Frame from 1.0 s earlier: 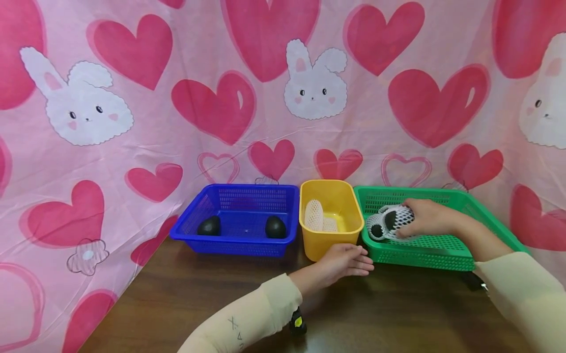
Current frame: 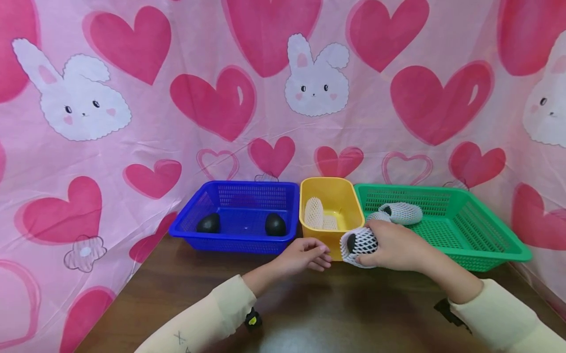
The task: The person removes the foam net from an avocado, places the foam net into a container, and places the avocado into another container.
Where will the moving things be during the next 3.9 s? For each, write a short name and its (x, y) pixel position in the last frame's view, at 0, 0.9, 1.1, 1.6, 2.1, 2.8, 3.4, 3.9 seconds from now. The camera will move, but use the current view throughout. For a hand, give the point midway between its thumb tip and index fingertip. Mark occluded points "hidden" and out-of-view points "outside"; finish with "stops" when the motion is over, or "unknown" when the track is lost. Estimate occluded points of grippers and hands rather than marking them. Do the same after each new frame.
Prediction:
dark green avocado: (359, 244) (334, 267) (331, 270) (328, 274) (329, 273) (334, 278) stops
white foam net: (361, 245) (333, 267) (329, 270) (326, 274) (327, 273) (334, 278) stops
left hand: (329, 253) (312, 267) (310, 269) (310, 274) (313, 277) (319, 279) (321, 276) (323, 273)
right hand: (359, 248) (337, 275) (334, 278) (331, 281) (331, 281) (344, 284) (350, 286) (349, 287)

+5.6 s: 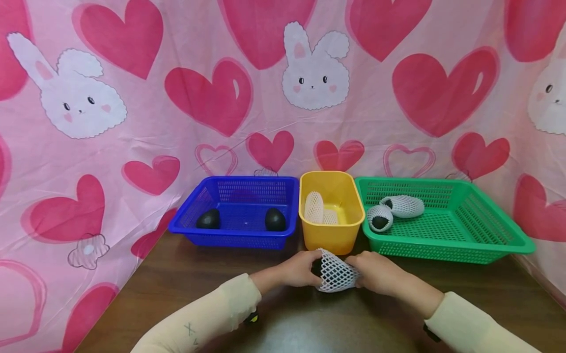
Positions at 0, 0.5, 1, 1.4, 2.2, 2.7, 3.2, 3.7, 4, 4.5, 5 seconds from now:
dark green avocado: (330, 272) (320, 269) (316, 269) (313, 269) (303, 267) (301, 262) stops
white foam net: (337, 273) (332, 272) (333, 272) (333, 272) (338, 268) (345, 260) (351, 246) (349, 208) (343, 192) (335, 185) (331, 187)
left hand: (326, 277) (318, 273) (316, 275) (314, 274) (306, 271) (301, 266) stops
right hand: (353, 282) (351, 281) (352, 282) (352, 280) (358, 277) (367, 267) (371, 255) (364, 224) (355, 207) (343, 197) (339, 199)

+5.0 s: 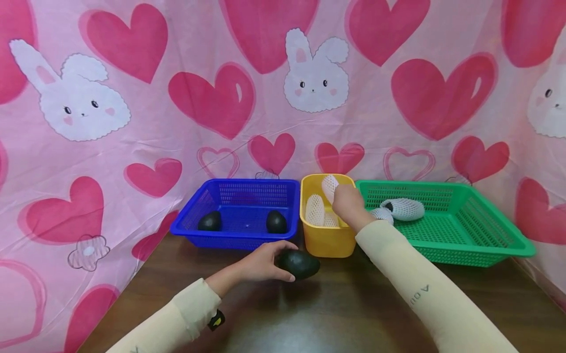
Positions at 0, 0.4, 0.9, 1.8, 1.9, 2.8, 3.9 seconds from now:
dark green avocado: (298, 264) (297, 264) (297, 265) (294, 262) (293, 260) (273, 238) (243, 213)
white foam net: (332, 189) (336, 195) (338, 200) (335, 208) (334, 209) hidden (340, 211)
left hand: (297, 267) (296, 267) (296, 267) (293, 265) (292, 263) (271, 239) (240, 216)
right hand: (339, 202) (341, 205) (340, 214) (337, 216) (336, 216) (323, 211) (293, 237)

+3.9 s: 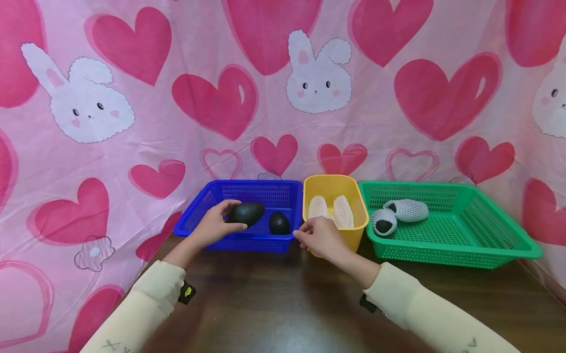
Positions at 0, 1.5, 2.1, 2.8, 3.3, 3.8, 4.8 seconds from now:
dark green avocado: (246, 214) (236, 209) (234, 210) (234, 211) stops
left hand: (243, 216) (233, 211) (232, 213) (233, 214) (233, 216) (233, 220) (233, 212)

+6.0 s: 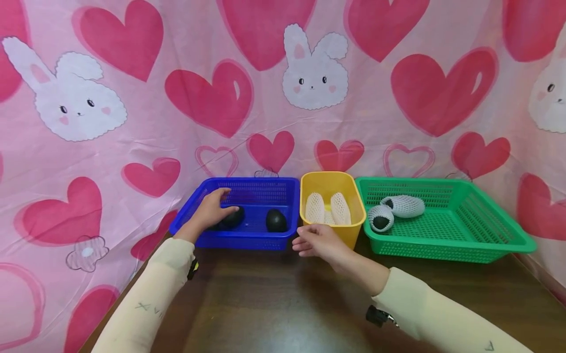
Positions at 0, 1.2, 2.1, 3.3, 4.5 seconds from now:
left hand: (232, 200) (270, 210) (325, 231) (371, 252) (379, 240)
right hand: (297, 234) (346, 204) (384, 189) unknown

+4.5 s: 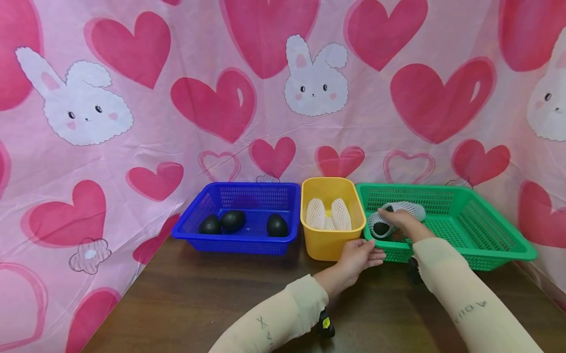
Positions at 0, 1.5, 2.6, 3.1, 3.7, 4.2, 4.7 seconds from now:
avocado in white foam net: (381, 226) (382, 226) (387, 214) (388, 210) (379, 212) (360, 223) (349, 244)
left hand: (378, 245) (379, 246) (378, 246) (375, 250) (353, 249) (329, 246) (314, 246)
right hand: (390, 217) (382, 220) (390, 214) (391, 212) (385, 213) (365, 222) (353, 241)

